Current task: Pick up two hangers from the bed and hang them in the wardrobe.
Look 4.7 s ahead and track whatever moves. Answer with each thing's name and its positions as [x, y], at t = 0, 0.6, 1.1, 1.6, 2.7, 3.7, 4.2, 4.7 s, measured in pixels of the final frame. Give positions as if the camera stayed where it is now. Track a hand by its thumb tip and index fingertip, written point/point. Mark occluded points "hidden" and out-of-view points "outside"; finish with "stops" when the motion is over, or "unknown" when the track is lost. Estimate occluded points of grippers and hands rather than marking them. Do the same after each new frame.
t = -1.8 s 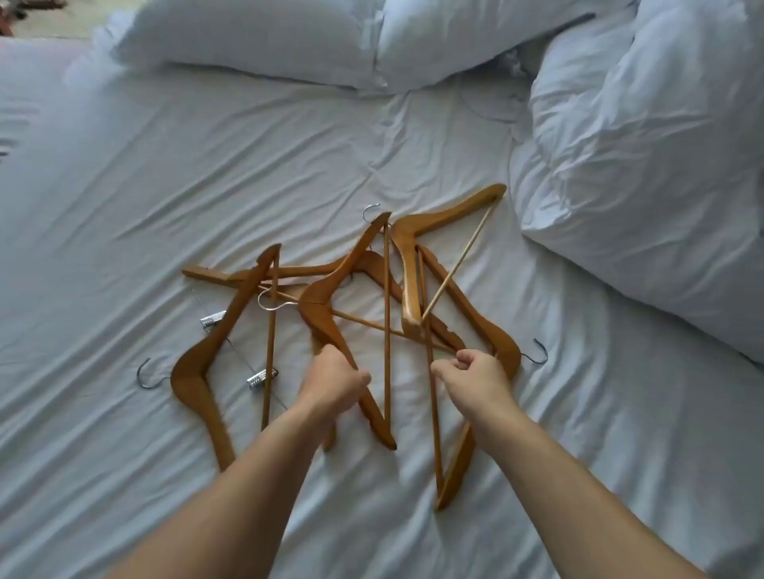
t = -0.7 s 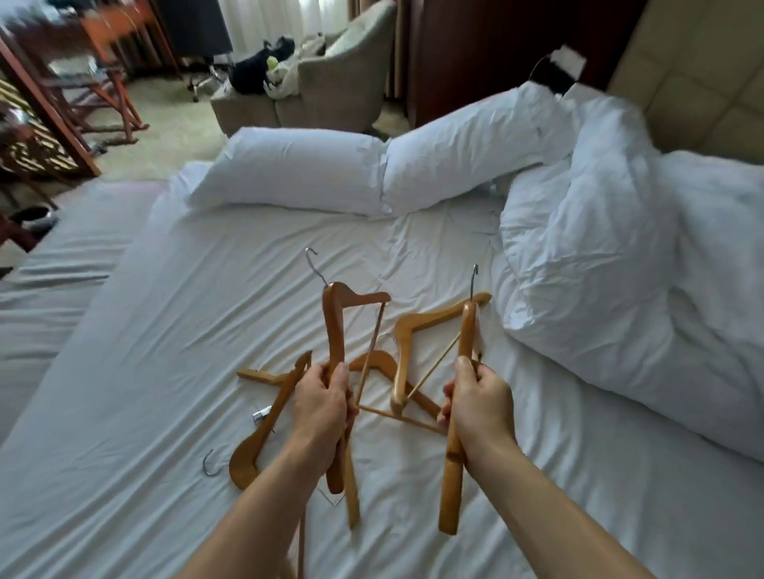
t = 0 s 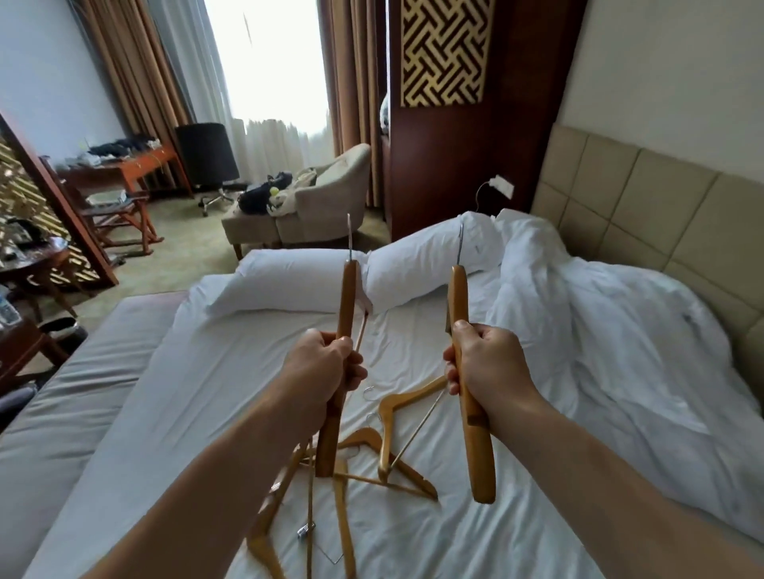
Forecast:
wooden hanger with bar: [346, 313] [429, 312] hidden hidden hidden hidden hidden hidden
wooden hanger with bar: [460, 313] [684, 410] hidden hidden hidden hidden hidden hidden
left hand: [344, 341]/[350, 347] [405, 368]/[418, 403] unknown
right hand: [461, 320]/[444, 341] [695, 437]/[618, 468] unknown

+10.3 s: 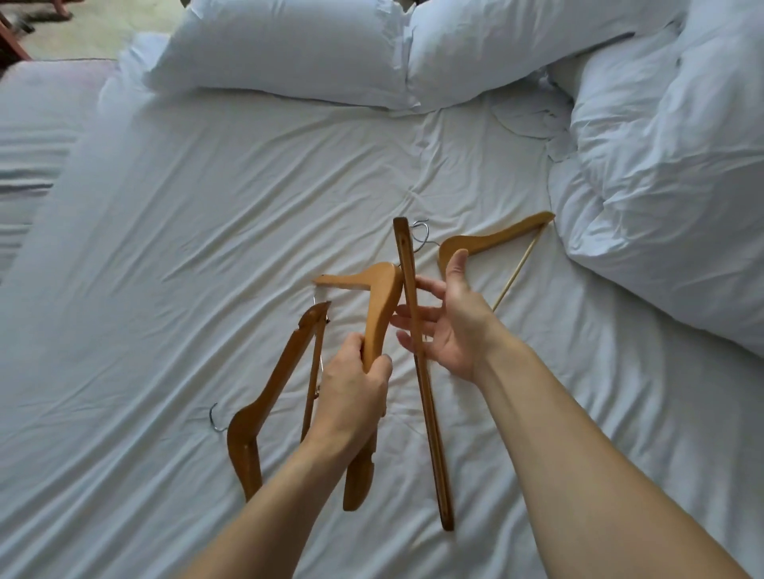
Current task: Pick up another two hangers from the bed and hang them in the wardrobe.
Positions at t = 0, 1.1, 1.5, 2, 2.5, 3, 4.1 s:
wooden hanger with metal clips: [382, 286] outside hidden hidden hidden hidden hidden
left hand: [385, 351]/[387, 353] [447, 128]/[474, 200] unknown
right hand: [461, 249]/[403, 283] outside unknown

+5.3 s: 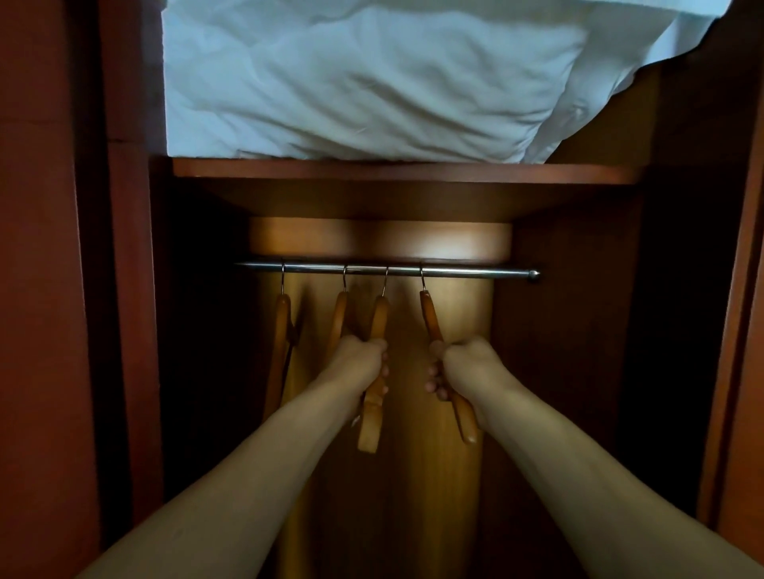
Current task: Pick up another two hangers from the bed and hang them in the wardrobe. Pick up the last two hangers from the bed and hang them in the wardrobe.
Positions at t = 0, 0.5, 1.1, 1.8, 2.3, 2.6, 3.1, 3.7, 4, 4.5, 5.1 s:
wooden hanger with metal clips: [380, 325] [378, 328] [402, 337] [585, 430] stops
left hand: [381, 341]/[386, 356] [381, 345]/[384, 361] [404, 347]/[403, 361] outside unknown
right hand: [435, 348]/[428, 359] [434, 345]/[430, 364] [440, 348]/[443, 351] outside unknown

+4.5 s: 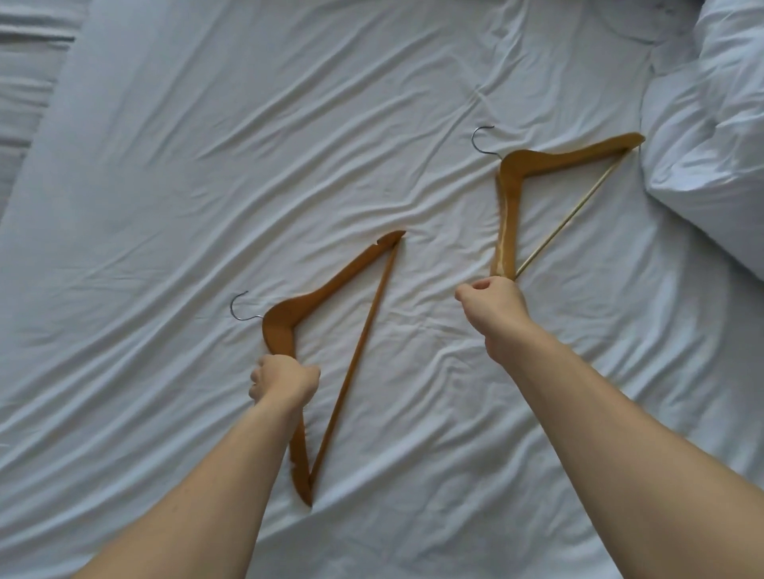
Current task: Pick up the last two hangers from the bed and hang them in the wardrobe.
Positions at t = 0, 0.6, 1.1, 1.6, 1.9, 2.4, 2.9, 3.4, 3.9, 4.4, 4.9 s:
notched wooden hanger with bar: [283, 322] [319, 268] [326, 231] [347, 200] [452, 16] hidden hidden hidden hidden hidden hidden
thick wooden suit hanger: [516, 168] [513, 169] [468, 217] [482, 203] [581, 160] hidden hidden hidden hidden hidden hidden
left hand: [311, 374]/[270, 371] [341, 318]/[329, 312] [343, 286]/[328, 266] [352, 261]/[361, 266] [416, 157]/[420, 163] unknown
right hand: [465, 295]/[463, 304] [494, 253]/[510, 242] [472, 307]/[476, 301] [468, 296]/[488, 288] [530, 248]/[521, 261] unknown

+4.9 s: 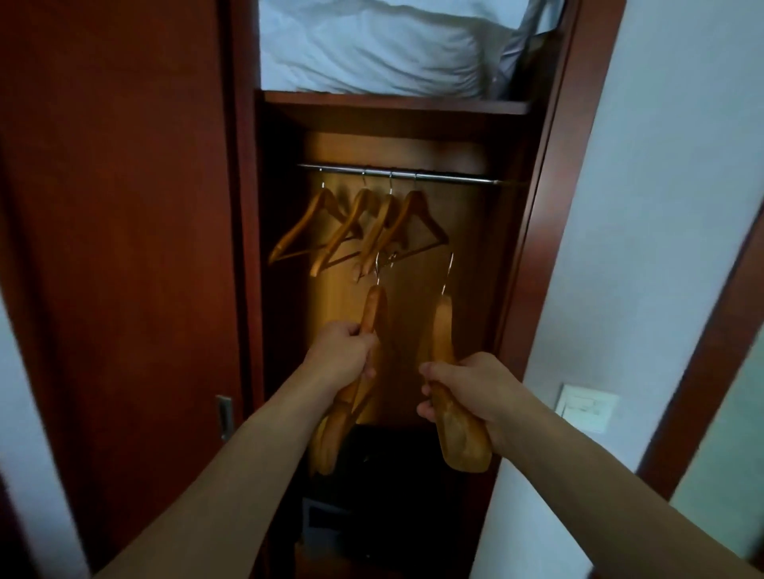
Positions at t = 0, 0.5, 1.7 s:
notched wooden hanger with bar: [374, 313] [400, 260] [430, 210]
thick wooden suit hanger: [443, 332] [449, 272] [451, 213]
left hand: [372, 334]/[377, 347] [397, 277]/[398, 280] [429, 216]/[426, 215]
right hand: [419, 370]/[420, 385] [427, 299]/[432, 310] [437, 230]/[441, 230]

